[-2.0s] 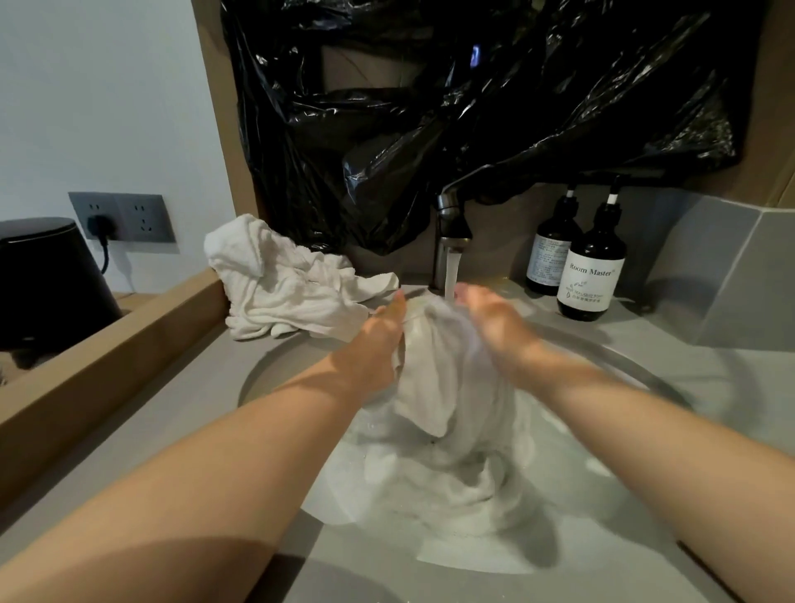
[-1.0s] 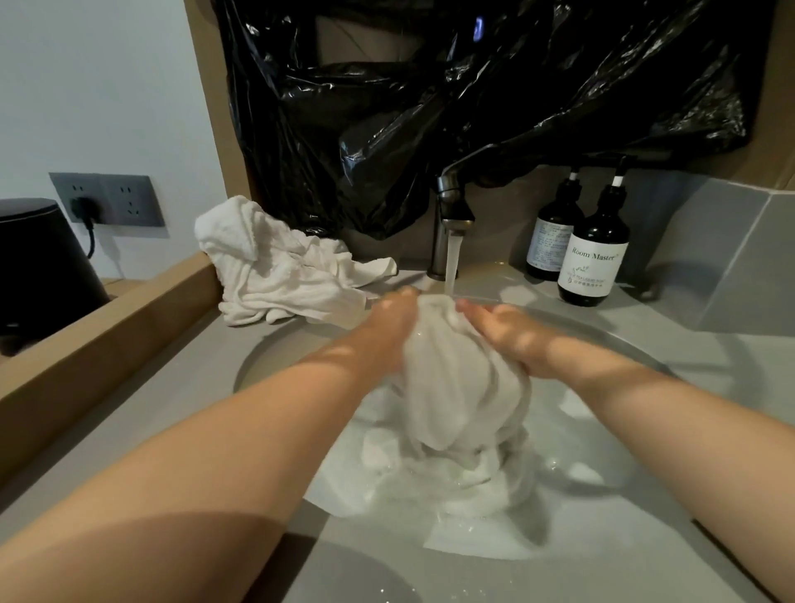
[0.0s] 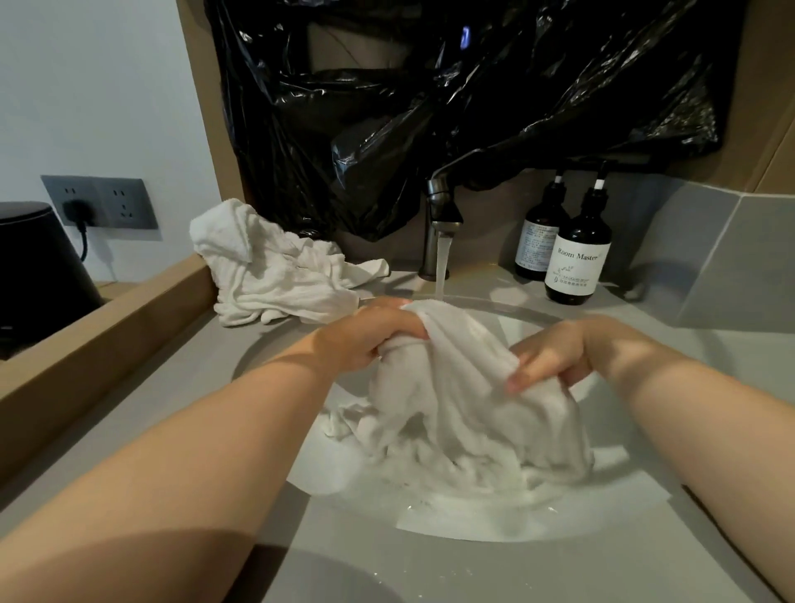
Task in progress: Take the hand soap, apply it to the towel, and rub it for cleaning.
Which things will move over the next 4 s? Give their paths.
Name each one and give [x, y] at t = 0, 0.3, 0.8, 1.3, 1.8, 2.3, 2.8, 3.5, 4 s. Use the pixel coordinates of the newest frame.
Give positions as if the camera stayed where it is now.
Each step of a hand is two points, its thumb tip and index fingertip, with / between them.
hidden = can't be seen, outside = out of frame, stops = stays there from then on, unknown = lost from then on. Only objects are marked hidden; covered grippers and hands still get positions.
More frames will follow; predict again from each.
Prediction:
wet white towel: [462, 404] [452, 392] [442, 401] [451, 389] [459, 396] [435, 383] [442, 379] [443, 392] [431, 438]
left hand: [430, 336]/[439, 327] [410, 318]/[420, 323] [435, 296]/[454, 310] [445, 311]/[466, 325] [470, 333]/[476, 307] [416, 257]/[438, 287] [411, 276]/[440, 297] [429, 285]/[460, 304] [417, 414]/[409, 374]
right hand: [517, 401]/[490, 406] [510, 373]/[485, 378] [447, 273]/[453, 311] [473, 281]/[469, 309] [459, 277]/[464, 304] [479, 427]/[459, 411] [461, 248]/[466, 281] [458, 270]/[480, 306] [482, 435]/[504, 416]

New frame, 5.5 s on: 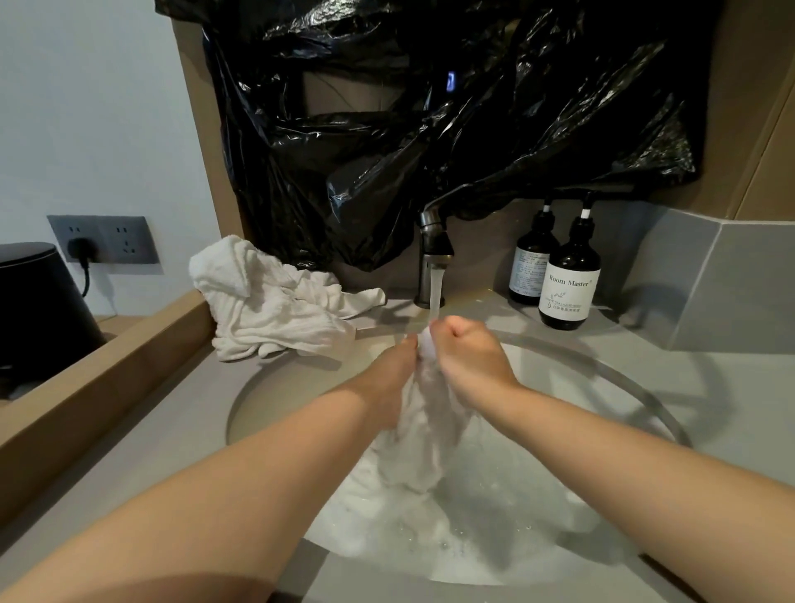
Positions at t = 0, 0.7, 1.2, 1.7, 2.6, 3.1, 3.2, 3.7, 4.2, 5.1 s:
wet white towel: [416, 435] [420, 440] [437, 458] [442, 459] [466, 404] [464, 419] [469, 403] [468, 324] [443, 427] [457, 513]
left hand: [420, 333]/[447, 361] [439, 332]/[453, 352] [430, 400]/[425, 388] [417, 484]/[423, 417] [431, 376]/[431, 377] [439, 370]/[440, 352] [440, 358]/[442, 343] [490, 376]/[482, 330] [426, 369]/[412, 376] [408, 546]/[393, 507]
right hand: [435, 318]/[437, 353] [446, 311]/[450, 351] [516, 417]/[525, 422] [447, 446]/[438, 432] [514, 428]/[511, 423] [449, 394]/[441, 376] [456, 364]/[440, 345] [468, 227]/[458, 227] [533, 363]/[505, 348] [489, 477]/[474, 458]

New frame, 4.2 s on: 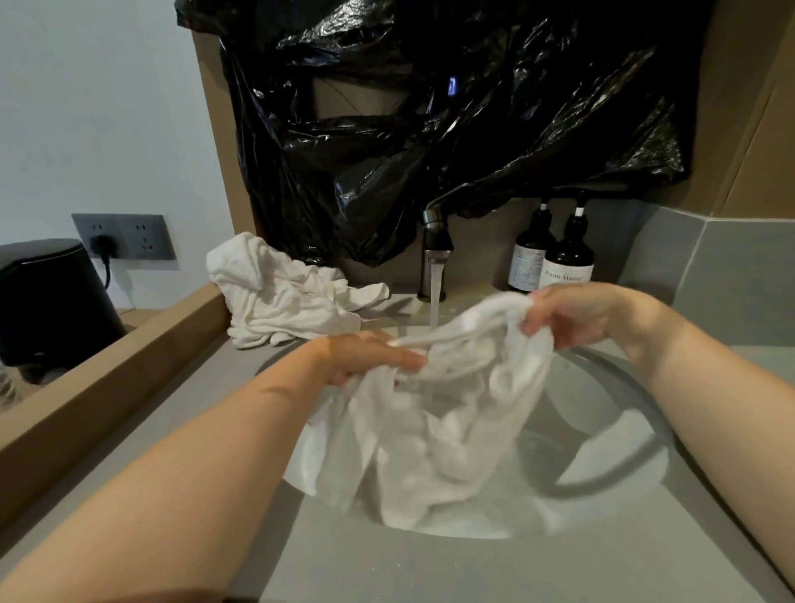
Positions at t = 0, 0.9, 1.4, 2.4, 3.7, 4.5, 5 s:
wet white towel: [441, 410] [454, 492] [437, 452] [417, 266] [421, 386] [412, 390] [428, 385]
left hand: [426, 357]/[413, 365] [408, 519]/[395, 486] [349, 436]/[374, 430] [440, 312]/[413, 276] [423, 290]/[421, 309] [407, 309]/[412, 325] [406, 316]/[418, 318]
right hand: [525, 350]/[501, 338] [485, 461]/[472, 444] [476, 376]/[485, 366] [409, 147]/[421, 126] [443, 296]/[446, 316] [440, 291]/[427, 325] [439, 306]/[440, 317]

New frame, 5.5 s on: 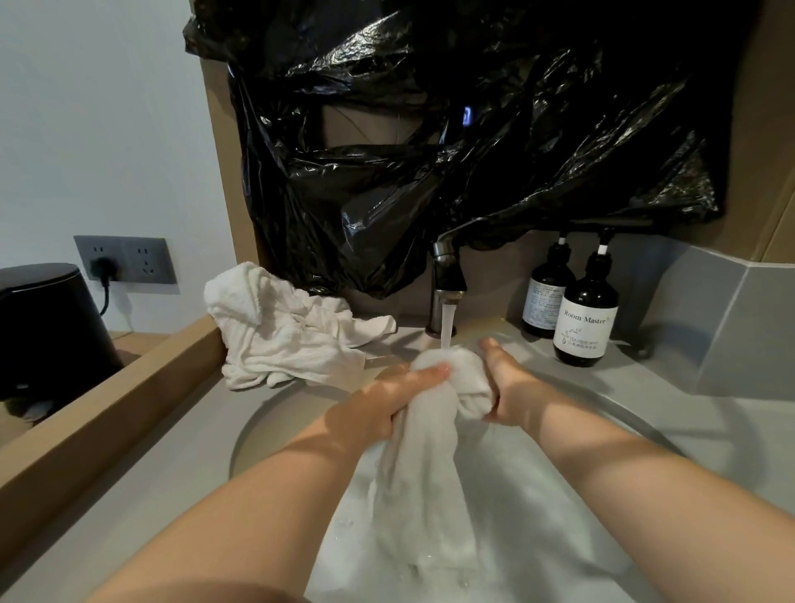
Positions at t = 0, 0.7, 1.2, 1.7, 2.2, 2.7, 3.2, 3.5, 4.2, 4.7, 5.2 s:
wet white towel: [429, 448] [426, 447] [429, 441] [429, 438] [435, 397] [424, 406] [431, 418] [419, 424] [427, 379] [435, 373] [435, 382]
left hand: [450, 372]/[451, 382] [431, 349]/[439, 370] [421, 340]/[439, 365] [433, 340]/[444, 363] [445, 353]/[445, 367] [423, 331]/[424, 379] [465, 375]/[464, 397] [444, 387]/[447, 389] [420, 323]/[421, 330] [427, 330]/[415, 343] [428, 342]/[419, 340]
right hand: [478, 339]/[460, 372] [436, 340]/[442, 360] [467, 336]/[441, 367] [449, 336]/[443, 357] [478, 337]/[448, 370] [445, 331]/[442, 345] [482, 319]/[474, 333] [491, 319]/[454, 355] [445, 411]/[440, 401] [432, 398]/[438, 381] [472, 331]/[437, 386]

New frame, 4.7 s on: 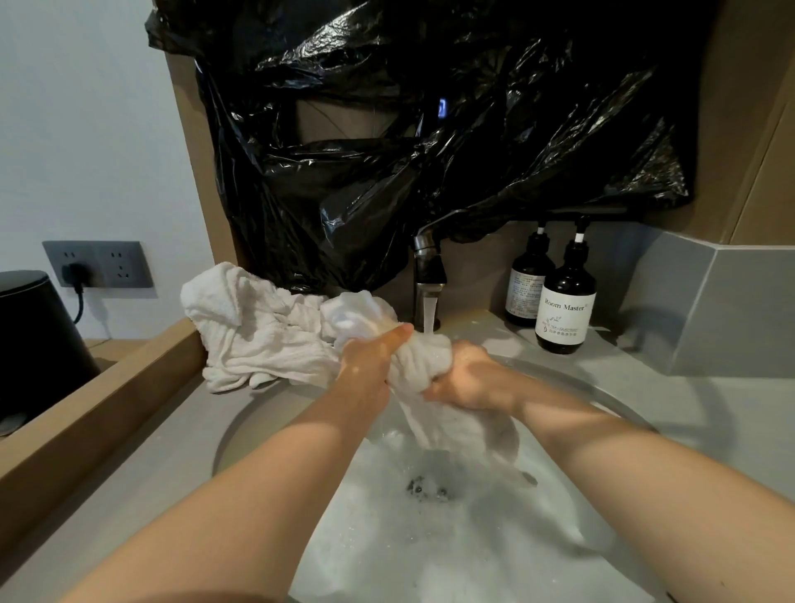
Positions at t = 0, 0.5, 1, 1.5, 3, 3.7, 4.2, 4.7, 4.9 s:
wet white towel: [420, 367] [420, 375] [426, 375] [406, 362] [395, 336] [396, 335] [408, 350] [400, 354] [374, 315]
left hand: [410, 324]/[399, 337] [411, 336]/[403, 334] [406, 325]/[396, 325] [401, 320]/[389, 333] [396, 316]/[375, 311] [399, 317]/[388, 312] [419, 334]/[374, 324] [420, 348]/[383, 309] [393, 329]/[363, 290]
right hand: [417, 392]/[423, 374] [454, 323]/[422, 379] [433, 366]/[419, 402] [414, 384]/[432, 368] [427, 321]/[423, 343] [418, 339]/[393, 360] [442, 347]/[439, 367] [442, 407]/[460, 447] [437, 478]/[447, 477]

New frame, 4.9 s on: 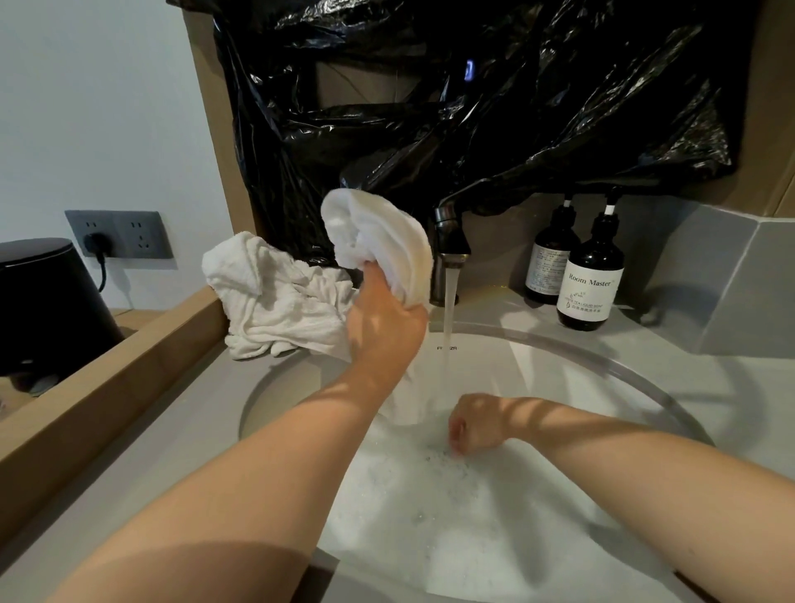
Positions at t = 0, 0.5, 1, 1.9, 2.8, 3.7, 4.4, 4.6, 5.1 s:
wet white towel: [395, 286] [369, 305] [373, 308] [413, 330] [424, 337] [435, 347] [431, 349] [431, 380] [428, 390]
left hand: [414, 300]/[384, 261] [383, 294]/[349, 276] [393, 305]/[362, 271] [422, 291]/[377, 271] [439, 290]/[401, 283] [435, 307]/[415, 292] [445, 301]/[409, 305] [453, 323]/[427, 308] [453, 341]/[457, 337]
right hand: [453, 449]/[462, 449] [460, 452]/[448, 443] [460, 459]/[456, 462] [441, 320]/[407, 369] [456, 355]/[448, 347] [469, 371]/[440, 366] [440, 386]/[444, 358] [446, 410]/[448, 398] [495, 290]/[455, 321]

